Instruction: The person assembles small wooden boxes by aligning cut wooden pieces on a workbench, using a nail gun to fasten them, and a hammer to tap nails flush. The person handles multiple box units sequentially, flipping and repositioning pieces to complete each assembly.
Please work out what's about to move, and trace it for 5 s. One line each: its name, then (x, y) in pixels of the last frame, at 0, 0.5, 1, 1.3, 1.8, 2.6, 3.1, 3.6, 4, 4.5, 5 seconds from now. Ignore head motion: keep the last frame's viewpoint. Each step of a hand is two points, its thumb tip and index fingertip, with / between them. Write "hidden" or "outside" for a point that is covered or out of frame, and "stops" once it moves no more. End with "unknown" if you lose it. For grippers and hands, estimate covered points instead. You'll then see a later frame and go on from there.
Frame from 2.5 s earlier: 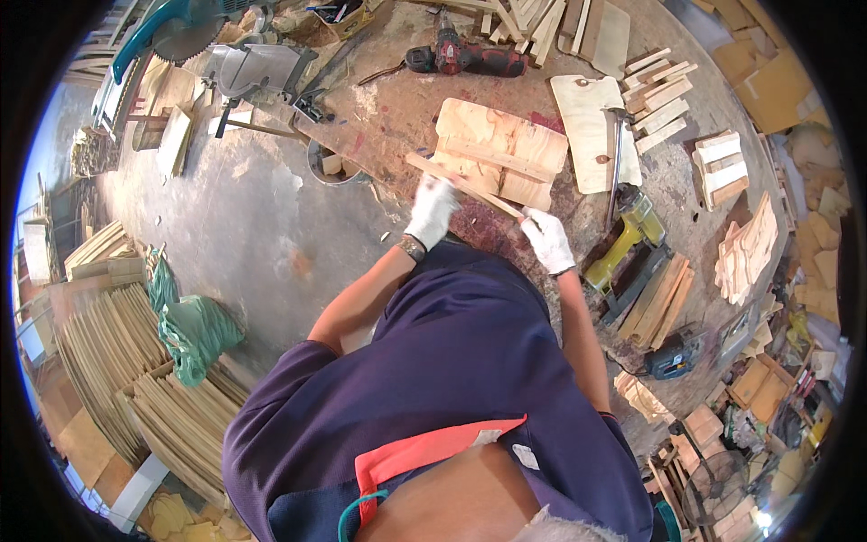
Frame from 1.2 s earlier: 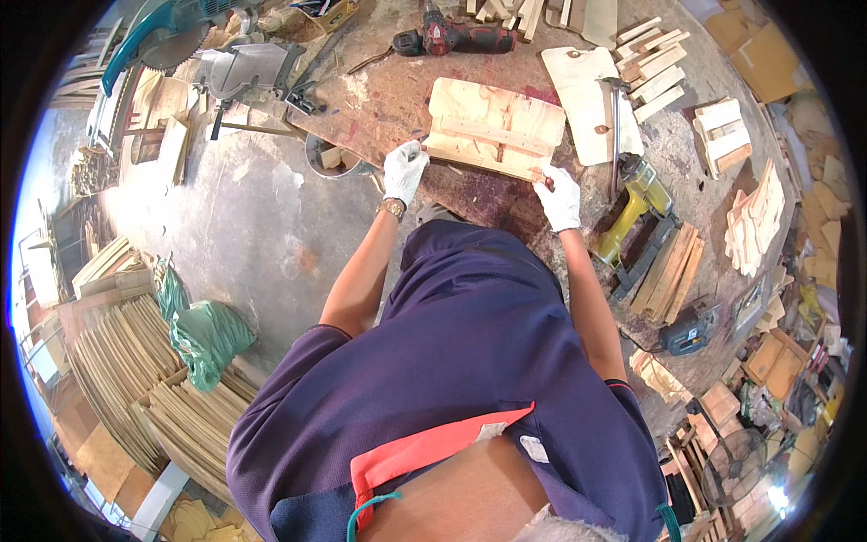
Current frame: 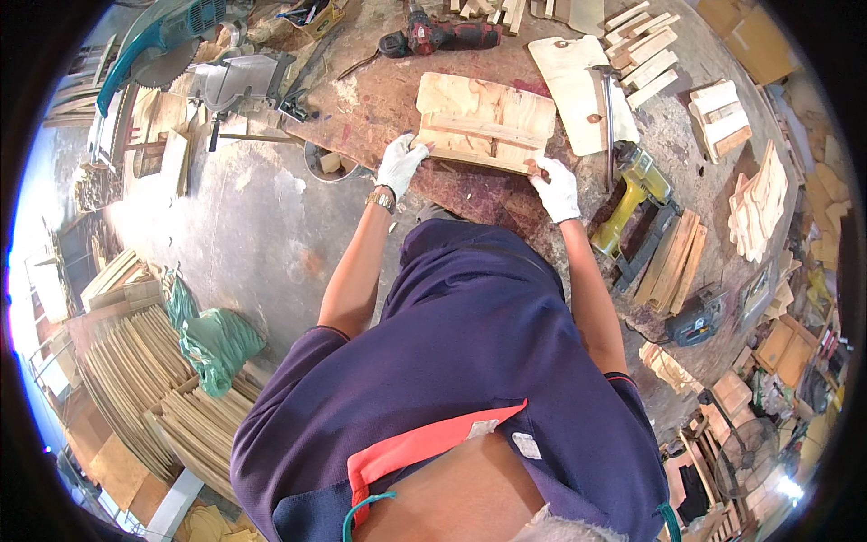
plywood panel with centre rail: (484, 122) (484, 122) (484, 122) (484, 122) (484, 122) (486, 117) (486, 116) (487, 110) (487, 104) (483, 102) (477, 129)
yellow nail gun: (633, 206) (633, 206) (633, 206) (633, 206) (633, 206) (627, 220) (591, 211) (573, 202) (560, 194) (534, 187) (596, 205)
left hand: (433, 145)/(428, 148) (432, 145)/(428, 147) (432, 146)/(426, 148) (433, 147)/(427, 145) (433, 149)/(425, 145) (442, 146)/(415, 135) (443, 145)/(417, 137) (447, 144)/(420, 138) (450, 143)/(424, 136) (446, 142)/(426, 135) (427, 163)/(413, 159)
right hand: (535, 177)/(535, 161) (534, 178)/(536, 163) (534, 178)/(536, 162) (533, 178)/(535, 164) (551, 176)/(562, 163) (610, 223)/(610, 221) (577, 217)/(575, 220) (561, 221)/(557, 212) (547, 214)/(545, 206) (521, 210)/(518, 198) (576, 214)/(582, 197)

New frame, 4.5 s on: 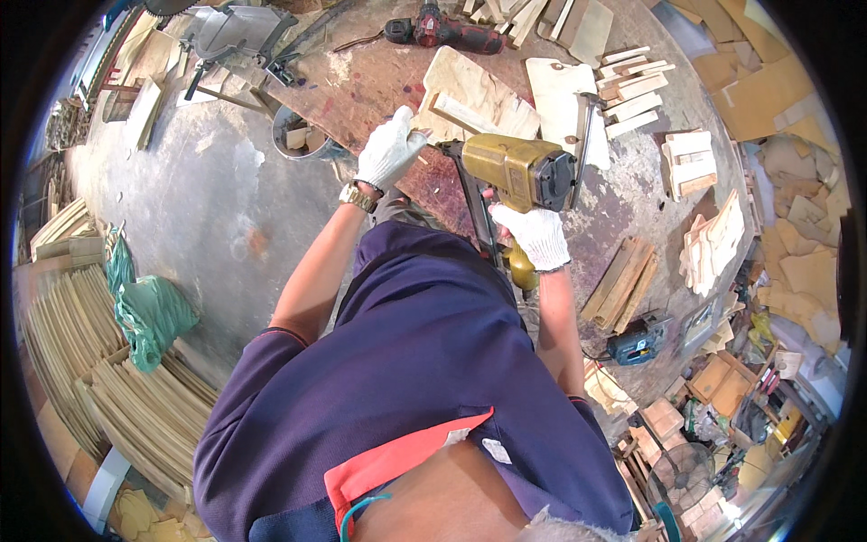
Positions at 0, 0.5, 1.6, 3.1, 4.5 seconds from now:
plywood panel with centre rail: (474, 102) (458, 128) (435, 121) (451, 117) (450, 119)
thin wooden slat: (451, 157) (450, 166) hidden (464, 90) (464, 93)
yellow nail gun: (509, 190) (561, 219) (548, 238) (560, 234) (560, 234)
left hand: (429, 132)/(409, 122) (403, 151)/(388, 144) (431, 126)/(429, 113) (381, 135)/(369, 132) (377, 133)/(367, 136)
right hand: (493, 210)/(491, 198) (540, 224)/(549, 209) (581, 259)/(592, 263) (476, 168)/(486, 146) (476, 183)/(486, 168)

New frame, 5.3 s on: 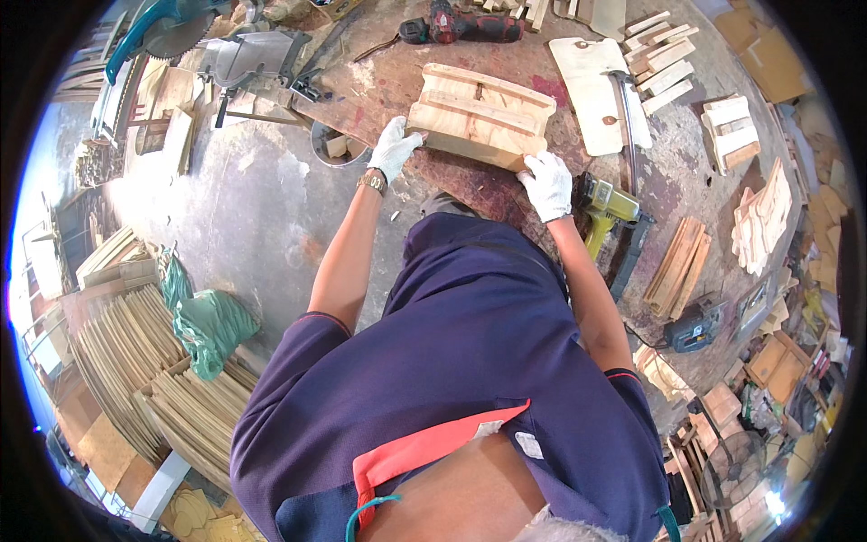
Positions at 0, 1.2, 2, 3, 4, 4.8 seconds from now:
plywood panel with centre rail: (481, 112) (481, 110) (481, 113) (482, 104) (484, 95) (487, 85)
thin wooden slat: (490, 84) (489, 81) (491, 79) (493, 76) (501, 75) (506, 72)
thin wooden slat: (470, 149) (470, 148) (476, 152) (471, 146) (462, 138) (456, 132)
yellow nail gun: (607, 221) (607, 221) (608, 225) (578, 201) (551, 190) (532, 181)
left hand: (424, 135)/(414, 121) (423, 134)/(417, 128) (426, 133)/(413, 130) (428, 129)/(408, 119) (440, 128)/(417, 114) (438, 123)/(421, 110)
right hand: (522, 176)/(528, 161) (523, 175)/(530, 160) (583, 230)/(630, 223) (564, 212)/(562, 209) (540, 202)/(540, 193) (529, 198)/(526, 183)

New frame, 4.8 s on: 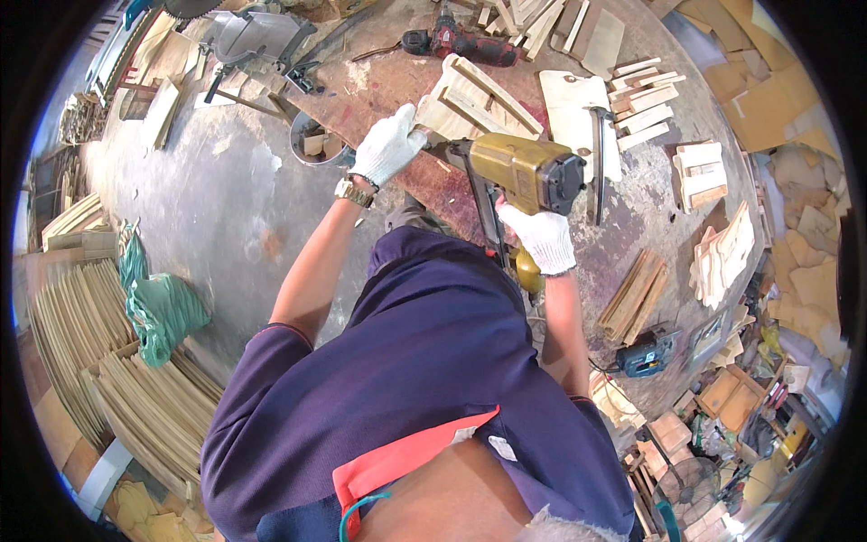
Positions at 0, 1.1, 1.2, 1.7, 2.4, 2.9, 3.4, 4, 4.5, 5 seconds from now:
plywood panel with centre rail: (477, 103) (447, 143) (452, 141) (461, 139) (465, 137) stops
yellow nail gun: (515, 190) (594, 275) (590, 262) stops
claw hammer: (599, 149) (599, 149) (599, 149) (602, 125) (531, 188) (523, 174) (533, 185) (490, 185) (498, 186) (440, 192)
left hand: (424, 132)/(410, 117) (523, 168)/(518, 138) (467, 131)/(453, 107) (418, 145)/(390, 128) (500, 179)/(501, 129) unknown
right hand: (501, 213)/(500, 199) (597, 255)/(620, 249) (604, 219)/(621, 214) (589, 162)/(595, 155) (534, 213)/(543, 197) (527, 207)/(535, 194) (526, 210)/(534, 214) (497, 210)/(506, 207) (503, 208)/(511, 216) (466, 209)/(474, 203)

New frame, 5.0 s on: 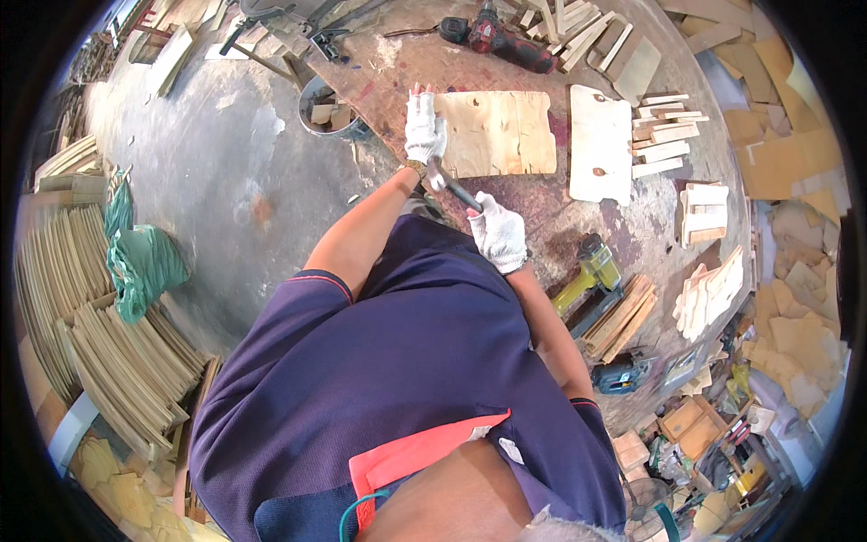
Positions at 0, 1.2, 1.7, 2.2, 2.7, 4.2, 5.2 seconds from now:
claw hammer: (455, 188) (469, 144) (485, 142) (497, 122) (507, 147) (589, 126) (538, 134)
right hand: (474, 208)/(483, 202) (483, 165)/(494, 166) (494, 171)/(504, 178) (498, 157)/(508, 158) (507, 169)/(517, 177) (555, 152)/(555, 163) (534, 156)/(539, 168)

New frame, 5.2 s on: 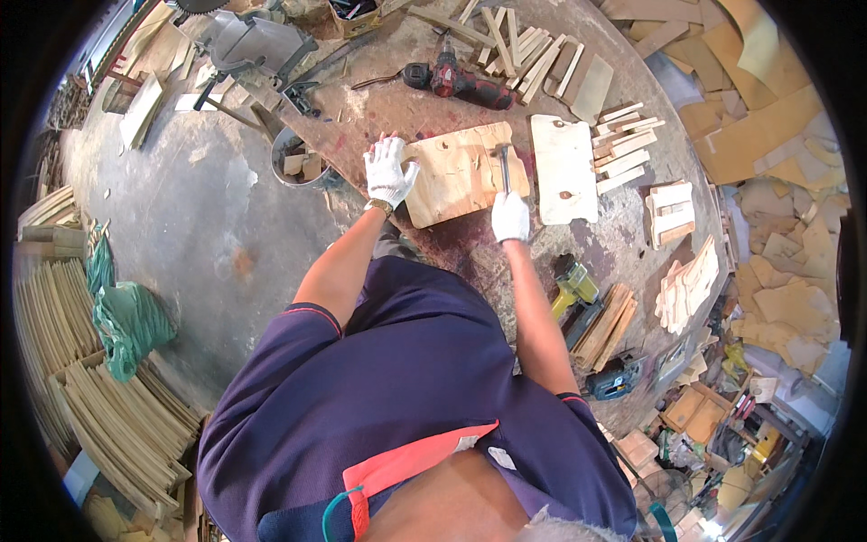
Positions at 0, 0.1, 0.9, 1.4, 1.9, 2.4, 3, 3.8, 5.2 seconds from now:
claw hammer: (504, 168) (517, 151) (537, 133) (501, 143) (500, 147) (493, 135) (481, 144) (474, 154) (435, 165)
right hand: (503, 189)/(508, 200) (513, 171)/(517, 181) (519, 157)/(515, 167) (498, 164)/(505, 174) (487, 163)/(490, 173) (485, 160)/(488, 174) (480, 163)/(483, 178) (475, 178)/(485, 186) (443, 176)/(448, 191)

